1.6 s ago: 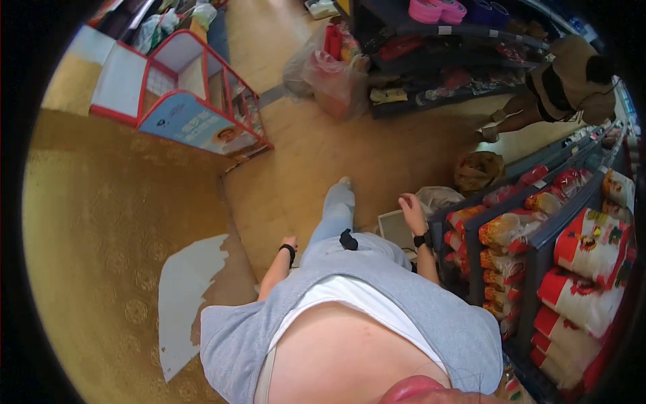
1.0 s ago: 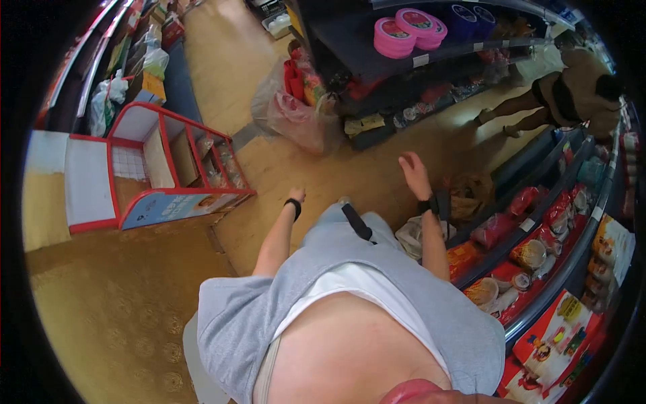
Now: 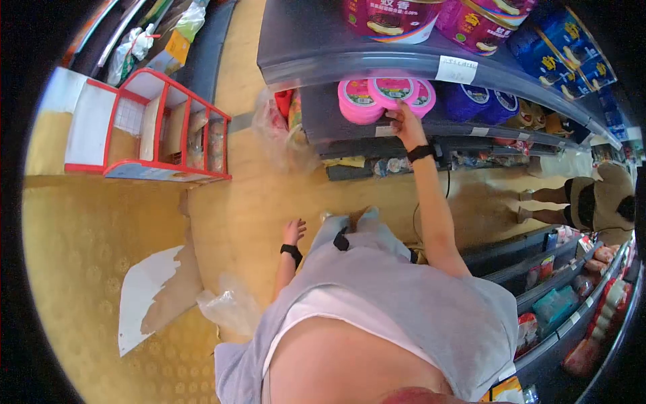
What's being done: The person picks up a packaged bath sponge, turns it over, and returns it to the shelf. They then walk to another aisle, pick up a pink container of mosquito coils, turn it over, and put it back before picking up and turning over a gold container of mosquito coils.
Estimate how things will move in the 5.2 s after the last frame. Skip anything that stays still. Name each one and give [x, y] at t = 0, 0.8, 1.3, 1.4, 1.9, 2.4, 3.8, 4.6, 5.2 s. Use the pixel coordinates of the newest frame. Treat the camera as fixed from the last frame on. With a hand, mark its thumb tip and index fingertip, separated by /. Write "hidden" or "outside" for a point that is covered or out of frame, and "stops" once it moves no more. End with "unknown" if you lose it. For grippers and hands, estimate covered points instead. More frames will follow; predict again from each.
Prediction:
small round pink mosquito coil container: [394, 90] [338, 157] [341, 152] [344, 152] [348, 155] [335, 158] [326, 163] [333, 159] [341, 160]
left hand: [297, 218]/[300, 218] [313, 176]/[319, 172] [314, 171]/[317, 164] [315, 169]/[319, 163] [316, 172]/[318, 161] [305, 179]/[305, 163] [297, 187]/[287, 168] [301, 181]/[287, 166] [313, 184]/[296, 172]
right hand: [400, 102]/[393, 107] [358, 175]/[356, 182] [366, 172]/[360, 173] [378, 167]/[372, 166] [380, 172]/[381, 172] [368, 174]/[370, 176] [360, 179]/[363, 182] [369, 177]/[367, 178] [372, 176]/[372, 166]

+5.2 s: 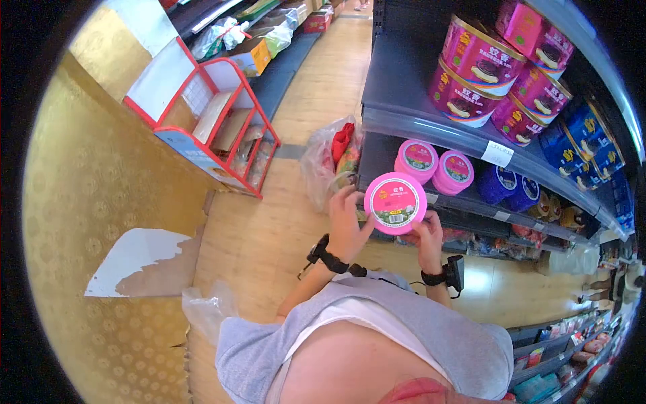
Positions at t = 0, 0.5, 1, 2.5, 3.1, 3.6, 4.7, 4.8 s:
small round pink mosquito coil container: [395, 203] [389, 208] [394, 207] [455, 229] [461, 230] [478, 227] [472, 235] [470, 236]
left hand: [371, 212]/[362, 197] [385, 219]/[386, 208] [386, 220]/[391, 204] [427, 230]/[422, 216] [434, 231]/[430, 217] [443, 226]/[446, 217] [442, 238]/[442, 234] [441, 238]/[440, 232]
right hand: [416, 222]/[418, 215] [409, 227]/[412, 219] [412, 227]/[416, 218] [462, 253]/[461, 246] [469, 252]/[466, 246] [478, 250]/[487, 239] [479, 247]/[483, 247] [478, 248]/[479, 249]

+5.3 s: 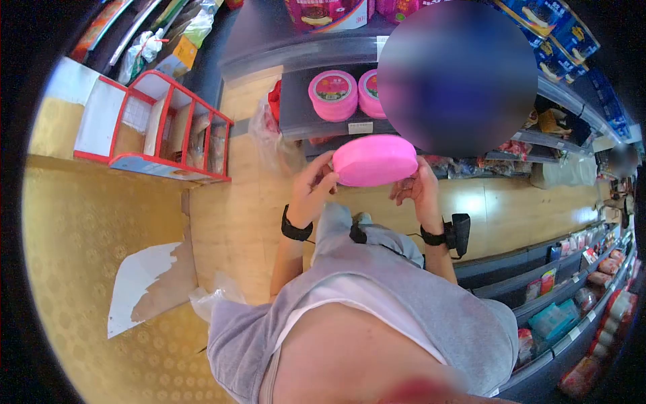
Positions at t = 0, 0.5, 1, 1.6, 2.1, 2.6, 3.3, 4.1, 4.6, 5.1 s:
small round pink mosquito coil container: [374, 161] [375, 163] [375, 156] [355, 86] [361, 80] stops
large magenta mosquito coil tub with gold lid: hidden hidden hidden hidden hidden hidden outside outside outside [155, 4]
left hand: [335, 175]/[335, 154] [327, 172]/[337, 150] [345, 165]/[342, 145] [336, 170]/[324, 149] [289, 138]/[283, 118] outside unknown
right hand: [429, 165]/[402, 159] [420, 166]/[413, 148] [409, 168]/[421, 144] [372, 87]/[380, 77] [360, 85]/[363, 63] unknown

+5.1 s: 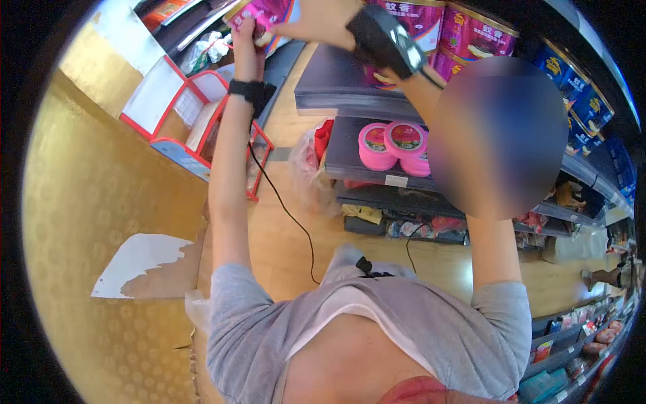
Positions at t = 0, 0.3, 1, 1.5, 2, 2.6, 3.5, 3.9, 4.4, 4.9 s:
large magenta mosquito coil tub with gold lid: [264, 15] [303, 87] [427, 193] [427, 194] [437, 200] [467, 214] [492, 236] [503, 256] [508, 271] [512, 281]
left hand: [248, 20]/[254, 14] [257, 93]/[266, 74] [404, 204]/[377, 129] [404, 213]/[380, 137] [411, 220]/[392, 140] [440, 226]/[437, 143] [467, 239]/[481, 165] [482, 255]/[499, 183] unknown
right hand: [281, 19]/outside [339, 122]/[350, 42] [452, 196]/[484, 167] [437, 212]/[476, 174] [444, 218]/[486, 184] [467, 233]/[517, 209] [490, 259]/[536, 246] [497, 283]/[540, 270] [513, 295]/[545, 292] [522, 304]/[547, 300]

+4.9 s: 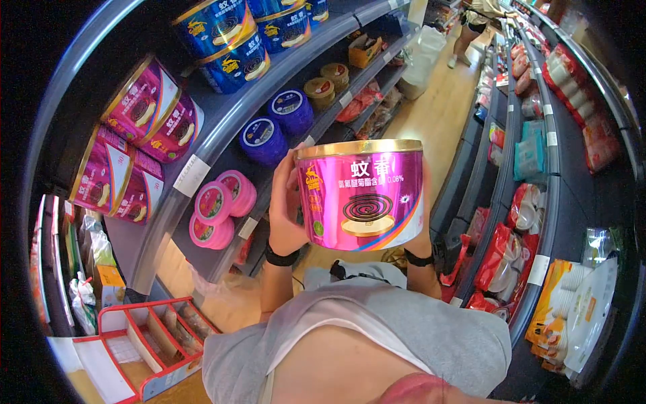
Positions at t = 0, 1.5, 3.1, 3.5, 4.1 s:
large magenta mosquito coil tub with gold lid: [360, 195] [362, 202] [347, 205] [346, 207] [311, 215]

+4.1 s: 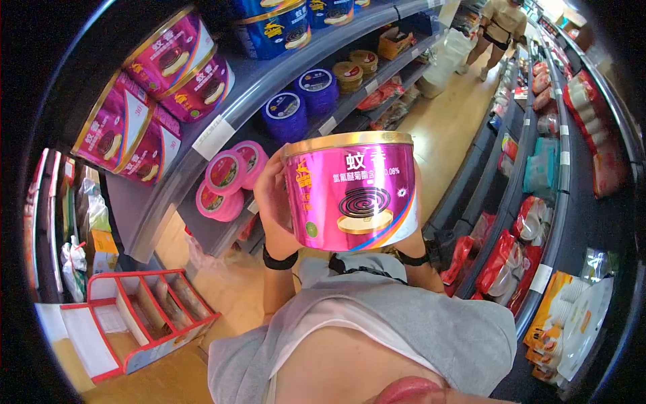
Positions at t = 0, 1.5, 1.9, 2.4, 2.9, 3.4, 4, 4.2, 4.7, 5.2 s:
large magenta mosquito coil tub with gold lid: [351, 191] [239, 226] [234, 224] [195, 255] [181, 281] [185, 267] [184, 251] [190, 245] [183, 242] [134, 259]
left hand: [331, 210]/[276, 159] [213, 254]/[171, 211] [215, 267]/[158, 226] [191, 291]/[140, 258] [162, 297]/[144, 273] [201, 303]/[135, 274] [159, 279]/[153, 250] [182, 272]/[156, 248] [171, 270]/[148, 240] [156, 306]/[97, 249]
right hand: [369, 215]/[397, 150] [258, 223]/[291, 161] [268, 216]/[278, 170] [224, 234]/[220, 189] [208, 298]/[176, 206] [211, 277]/[192, 196] [212, 247]/[206, 203] [210, 234]/[207, 199] [210, 231]/[208, 191] [189, 277]/[154, 169]

